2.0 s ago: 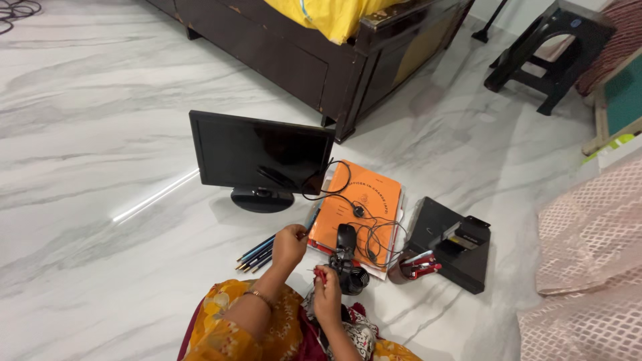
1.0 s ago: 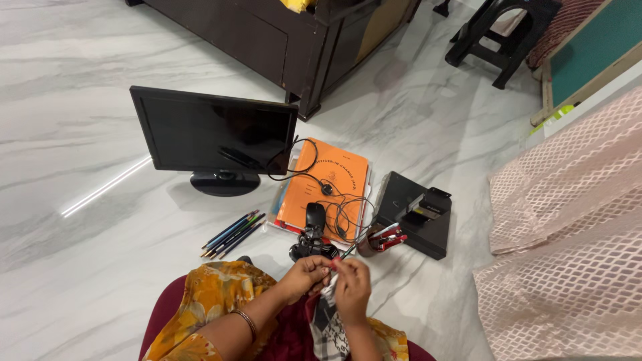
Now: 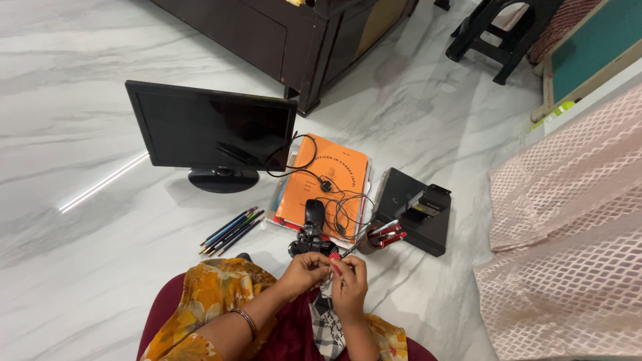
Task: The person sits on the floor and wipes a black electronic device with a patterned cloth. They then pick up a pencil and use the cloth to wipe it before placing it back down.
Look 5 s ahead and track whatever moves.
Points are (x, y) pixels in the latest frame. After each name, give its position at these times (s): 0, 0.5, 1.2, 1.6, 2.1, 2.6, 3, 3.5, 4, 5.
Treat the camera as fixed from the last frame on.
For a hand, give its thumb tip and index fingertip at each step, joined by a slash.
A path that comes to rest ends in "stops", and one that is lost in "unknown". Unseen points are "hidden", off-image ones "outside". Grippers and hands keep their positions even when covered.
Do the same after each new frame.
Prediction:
red, black and white patterned cloth: (324, 316) (329, 310) (322, 313) (327, 306) (315, 310) (327, 298) (315, 303) (321, 299) (321, 301) (305, 307)
black pencil: (342, 258) (341, 258) (340, 247) (340, 254) (335, 256) (338, 254) (335, 252) (339, 249) (315, 292) (306, 278)
left hand: (330, 268)/(333, 266) (328, 267)/(335, 265) (326, 260)/(331, 260) (328, 261)/(336, 261) (326, 261)/(331, 257) (328, 263)/(331, 261) (325, 259)/(330, 260) (329, 260)/(331, 262) (318, 242)/(324, 243) (307, 229)/(313, 234)
right hand: (335, 268)/(335, 261) (356, 251)/(357, 244) (330, 254)/(331, 247) (354, 235)/(355, 230) (336, 252)/(336, 244) (364, 241)/(366, 230) (337, 262)/(331, 248) (344, 249)/(344, 240) (321, 265)/(319, 258) (305, 285)/(300, 277)

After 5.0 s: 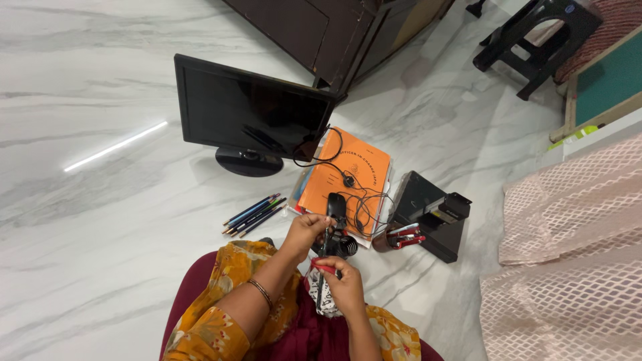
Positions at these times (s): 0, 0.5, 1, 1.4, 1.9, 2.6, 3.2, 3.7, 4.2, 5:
red, black and white patterned cloth: (321, 293) (328, 291) (331, 291) (326, 291) (335, 299) (341, 289) (337, 291) (332, 291) (358, 282) (359, 288)
black pencil: (323, 266) (332, 261) (331, 255) (333, 245) (329, 236) (325, 236) (330, 239) (336, 277) stops
left hand: (328, 219)/(333, 224) (340, 238)/(336, 236) (333, 227)/(336, 229) (331, 226)/(333, 227) (327, 221)/(329, 222) (320, 220)/(315, 227) (327, 225)/(324, 230) (346, 246)/(348, 248) (350, 264)/(355, 262) (349, 272)/(354, 271)
right hand: (323, 272)/(319, 264) (331, 266)/(329, 259) (337, 267)/(337, 260) (329, 270)/(329, 265) (339, 283)/(339, 279) (354, 272)/(357, 266) (353, 273)/(354, 269) (340, 275)/(340, 266) (386, 255)/(387, 249) (391, 259)/(390, 257)

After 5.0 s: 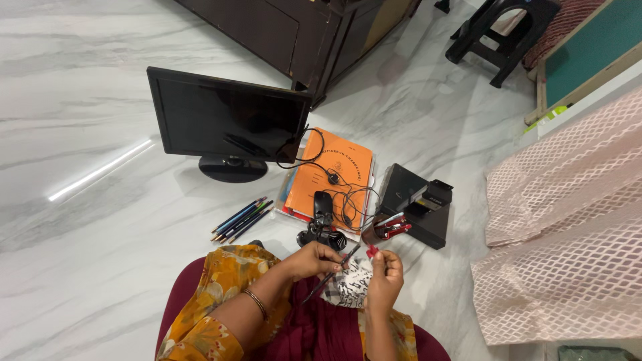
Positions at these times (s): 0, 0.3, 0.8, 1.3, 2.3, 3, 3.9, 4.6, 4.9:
red, black and white patterned cloth: (350, 284) (339, 297) (337, 289) (339, 281) (329, 281) (328, 284) (342, 275) (320, 273) (316, 270)
black pencil: (332, 274) (335, 273) (347, 264) (346, 253) (333, 251) (332, 253) (311, 252) (246, 220) (242, 220)
left hand: (340, 269)/(345, 267) (341, 271)/(345, 269) (345, 266)/(347, 258) (347, 253)/(349, 248) (331, 254)/(333, 249) (332, 254)/(332, 244) (315, 257)/(311, 245) (258, 220)/(259, 217) (255, 221)/(254, 217)
right hand: (379, 252)/(378, 250) (345, 266)/(346, 258) (349, 268)/(353, 262) (352, 255)/(355, 250) (336, 255)/(338, 247) (339, 261)/(341, 256) (309, 271)/(310, 269) (264, 246)/(263, 239) (256, 239)/(257, 234)

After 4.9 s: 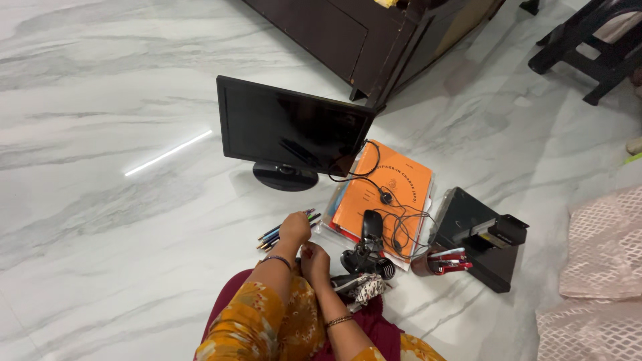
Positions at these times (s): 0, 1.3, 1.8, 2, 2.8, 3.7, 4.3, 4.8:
red, black and white patterned cloth: (361, 289) (359, 286) (359, 285) (360, 285) (357, 283) (351, 283) (365, 298) (361, 305)
dark purple pencil: hidden (307, 229) (310, 231) (310, 230) (321, 237) (353, 254) (350, 283) (360, 273)
left hand: (303, 228)/(304, 224) (307, 247)/(302, 239) (307, 250)/(303, 250) (306, 242)/(302, 239) (323, 237)/(320, 231) (353, 250)/(357, 248) (358, 272)/(364, 269) (357, 275)/(362, 269)
right hand: (303, 248)/(304, 242) (299, 249)/(298, 246) (301, 248)/(296, 243) (303, 246)/(298, 242) (323, 239)/(325, 233) (364, 271)/(371, 249) (374, 273)/(371, 261) (376, 274)/(373, 261)

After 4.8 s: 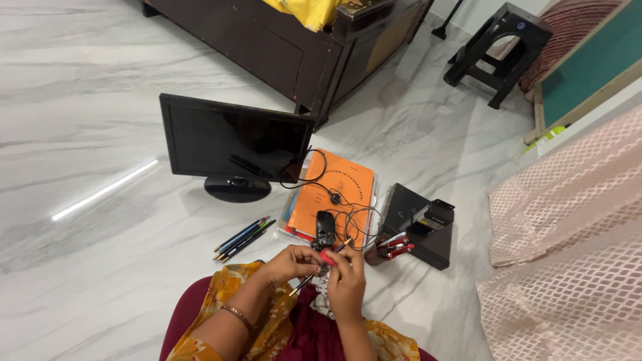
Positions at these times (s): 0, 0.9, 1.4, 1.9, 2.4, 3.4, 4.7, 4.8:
red, black and white patterned cloth: (323, 294) (329, 285) (335, 288) (325, 285) (328, 290) (323, 279) (325, 284) (323, 285)
right hand: (334, 263)/(330, 252) (339, 269)/(335, 255) (353, 264)/(351, 250) (337, 267)/(335, 256) (337, 260)/(338, 251) (329, 262)/(329, 250) (333, 249)/(336, 250) (331, 251)/(335, 251)

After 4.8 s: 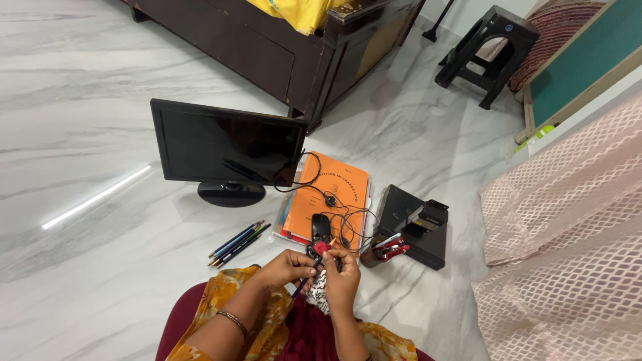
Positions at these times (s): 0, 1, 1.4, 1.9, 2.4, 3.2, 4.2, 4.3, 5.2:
red, black and white patterned cloth: (318, 288) (318, 288) (317, 290) (309, 301) stops
dark purple pencil: (312, 271) (311, 271) (311, 280) (306, 283) (300, 284) (306, 280) (307, 278) stops
left hand: (314, 272)/(321, 271) (314, 272)/(320, 272) (309, 249)/(308, 253) (308, 250)/(309, 251) (302, 245)/(308, 244) (305, 244)/(306, 244) (313, 252)/(309, 251) (313, 251)/(309, 251) (314, 253)/(313, 254)
right hand: (325, 253)/(329, 254) (325, 252)/(328, 254) (318, 258)/(322, 259) (307, 272)/(310, 274) (304, 269)/(306, 270) (307, 277)/(309, 279) (311, 275)/(312, 276) stops

